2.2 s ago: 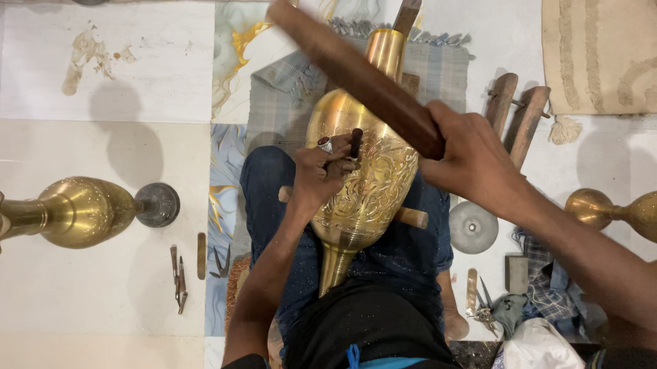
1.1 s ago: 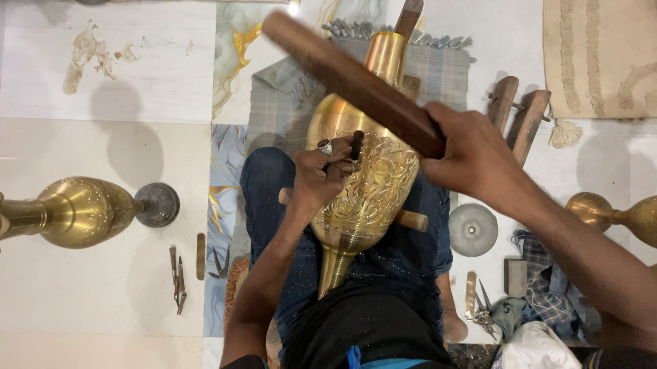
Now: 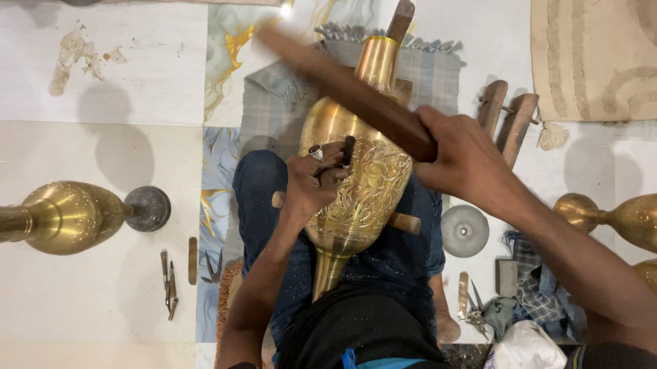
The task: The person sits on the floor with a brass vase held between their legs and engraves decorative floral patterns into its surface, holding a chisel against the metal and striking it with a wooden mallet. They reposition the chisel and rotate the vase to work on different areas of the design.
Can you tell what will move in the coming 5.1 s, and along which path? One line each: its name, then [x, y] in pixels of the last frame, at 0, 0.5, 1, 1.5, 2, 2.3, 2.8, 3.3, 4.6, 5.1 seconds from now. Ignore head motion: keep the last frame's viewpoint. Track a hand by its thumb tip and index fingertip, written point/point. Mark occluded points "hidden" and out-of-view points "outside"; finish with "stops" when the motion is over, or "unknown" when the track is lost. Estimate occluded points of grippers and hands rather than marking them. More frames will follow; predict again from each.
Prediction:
wooden mallet stick: [347, 93] [344, 126] [437, 113] [443, 198] [403, 69] [356, 93] [355, 105] [362, 77] [360, 104] [355, 107]
small dark metal chisel: [348, 151] [347, 156] [314, 140] [354, 144] stops
left hand: [328, 167]/[343, 149] [336, 164]/[349, 156] [330, 153]/[333, 145] [337, 162]/[355, 146] [336, 156]/[356, 133] [338, 153]/[358, 143] [341, 155]/[360, 143] [340, 153]/[357, 141] [336, 158]/[360, 133] [338, 157]/[359, 139]
right hand: [423, 166]/[420, 147] [430, 168]/[420, 151] [413, 188]/[428, 173] [424, 258]/[437, 237] [422, 168]/[433, 141] [426, 166]/[423, 146] [425, 172]/[421, 148] [417, 160]/[423, 141] [431, 167]/[427, 144] [422, 171]/[414, 143]

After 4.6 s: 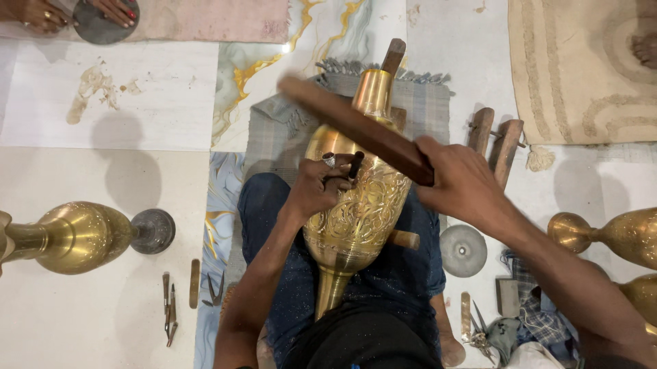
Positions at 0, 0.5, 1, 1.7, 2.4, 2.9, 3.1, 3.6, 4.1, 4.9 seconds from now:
wooden mallet stick: [358, 130] [354, 133] [361, 121] [379, 123] [368, 138] [378, 115] [381, 109] [373, 137] [381, 120] [373, 125]
left hand: [336, 180]/[359, 157] [338, 180]/[358, 163] [334, 180]/[357, 160] [340, 180]/[364, 160] [343, 172]/[363, 162] [341, 179]/[365, 153] [339, 172]/[362, 151] [340, 173]/[367, 156] [344, 178]/[368, 155] [348, 174]/[367, 156]
right hand: [427, 188]/[422, 166] [419, 191]/[410, 165] [416, 191]/[414, 172] [427, 199]/[433, 184] [429, 201]/[427, 180] [421, 193]/[429, 175] [420, 186]/[430, 171] [425, 198]/[426, 180] [421, 192]/[428, 174] [426, 189]/[431, 172]

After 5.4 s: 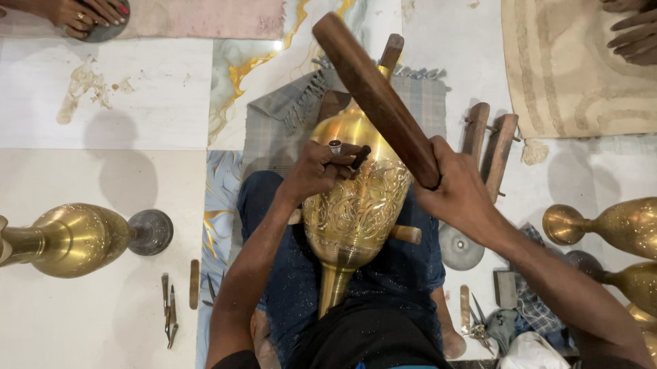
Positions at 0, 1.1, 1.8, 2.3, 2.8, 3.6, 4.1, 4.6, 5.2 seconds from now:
wooden mallet stick: [377, 101] [380, 111] [363, 132] [369, 103] [364, 125] [447, 228] [463, 186] [397, 144] [353, 127]
small dark metal chisel: [360, 158] [356, 155] [353, 157] [353, 152] [353, 152] [236, 195] [349, 143] [353, 153] [353, 157]
left hand: [342, 166]/[365, 146] [335, 173]/[359, 142] [353, 169]/[367, 146] [338, 165]/[360, 137] [340, 162]/[362, 148] [254, 190]/[240, 177] [345, 161]/[353, 144] [334, 163]/[356, 147] [342, 163]/[358, 144]
right hand: [423, 182]/[430, 167] [421, 186]/[429, 172] [422, 191]/[421, 168] [415, 174]/[424, 158] [424, 189]/[421, 170] [416, 249]/[423, 247] [434, 234]/[443, 220] [408, 218]/[420, 188] [421, 182]/[415, 156]

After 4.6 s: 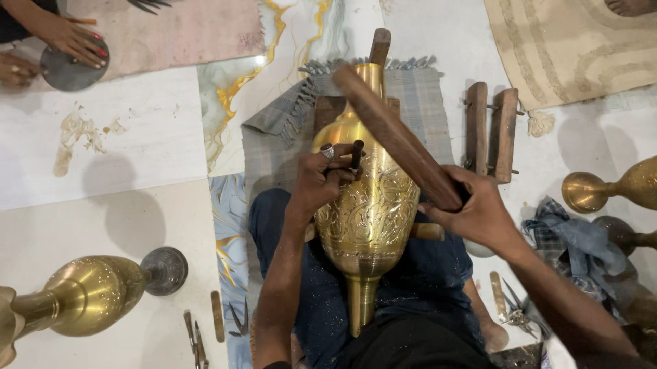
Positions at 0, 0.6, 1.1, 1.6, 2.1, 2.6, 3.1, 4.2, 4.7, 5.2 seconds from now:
wooden mallet stick: [399, 138] [353, 128] [351, 133] [354, 134] [361, 99] [367, 87] [363, 99] [362, 136] [366, 107] [369, 96]
left hand: [338, 168]/[358, 148] [346, 167]/[360, 145] [343, 172]/[358, 147] [354, 181]/[360, 151] [350, 166]/[362, 142] stops
right hand: [424, 212]/[430, 179] [432, 173]/[421, 148] [425, 174]/[423, 153] [434, 177]/[435, 155] [432, 169]/[430, 150] [424, 171]/[426, 148] [430, 169]/[430, 147] [437, 176]/[438, 153] [437, 167]/[437, 148] [439, 175]/[436, 152]

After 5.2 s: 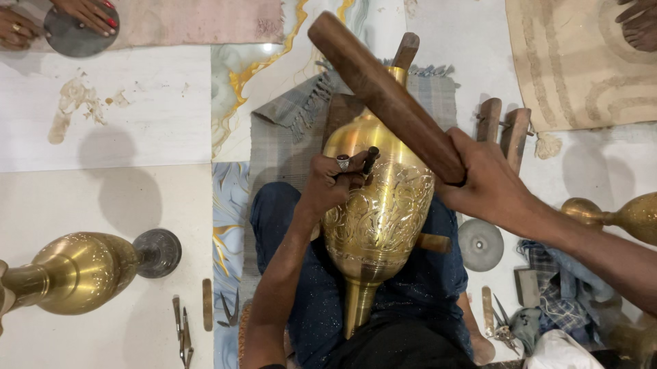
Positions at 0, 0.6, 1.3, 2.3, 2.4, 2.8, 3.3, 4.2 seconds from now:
wooden mallet stick: [387, 99] [382, 128] [387, 137] [406, 122] [414, 113] [404, 118] [410, 107] [410, 105]
left hand: [355, 170]/[370, 160] [355, 174]/[374, 154] [364, 175]/[379, 157] [368, 176]/[382, 152] [368, 175]/[382, 155] [363, 174]/[380, 152] [365, 174]/[383, 150] [361, 173]/[381, 160]
right hand: [447, 187]/[447, 164] [447, 195]/[445, 169] [444, 199]/[449, 176] [455, 197]/[464, 173] [459, 197]/[466, 173] [454, 195]/[461, 169] [446, 186]/[455, 165] [446, 188]/[455, 168]

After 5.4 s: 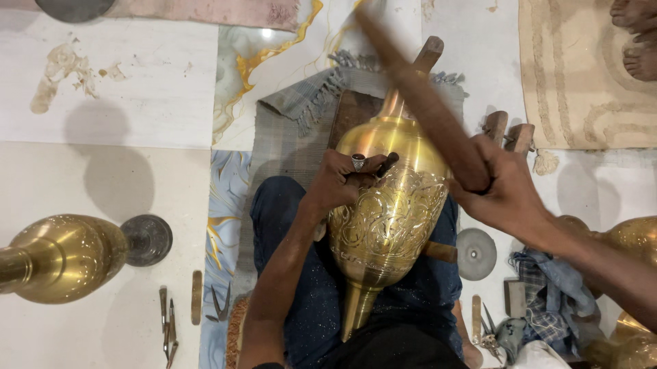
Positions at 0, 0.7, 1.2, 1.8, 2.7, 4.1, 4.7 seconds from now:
wooden mallet stick: [424, 100] [398, 144] [396, 141] [402, 106] [472, 241] [444, 189] [506, 180]
small dark metal chisel: [387, 165] [380, 170] [381, 168] [378, 167] [394, 155] [410, 191] [418, 191]
left hand: [368, 175]/[388, 157] [366, 175]/[386, 155] [365, 171]/[385, 158] [369, 172]/[384, 161] [367, 171]/[394, 155] [379, 194]/[395, 185] [378, 197]/[419, 178]
right hand: [452, 184]/[460, 161] [460, 202]/[464, 177] [461, 198]/[462, 172] [454, 195]/[459, 170] [439, 291]/[448, 280] [468, 250]/[478, 236] [469, 247]/[483, 235]

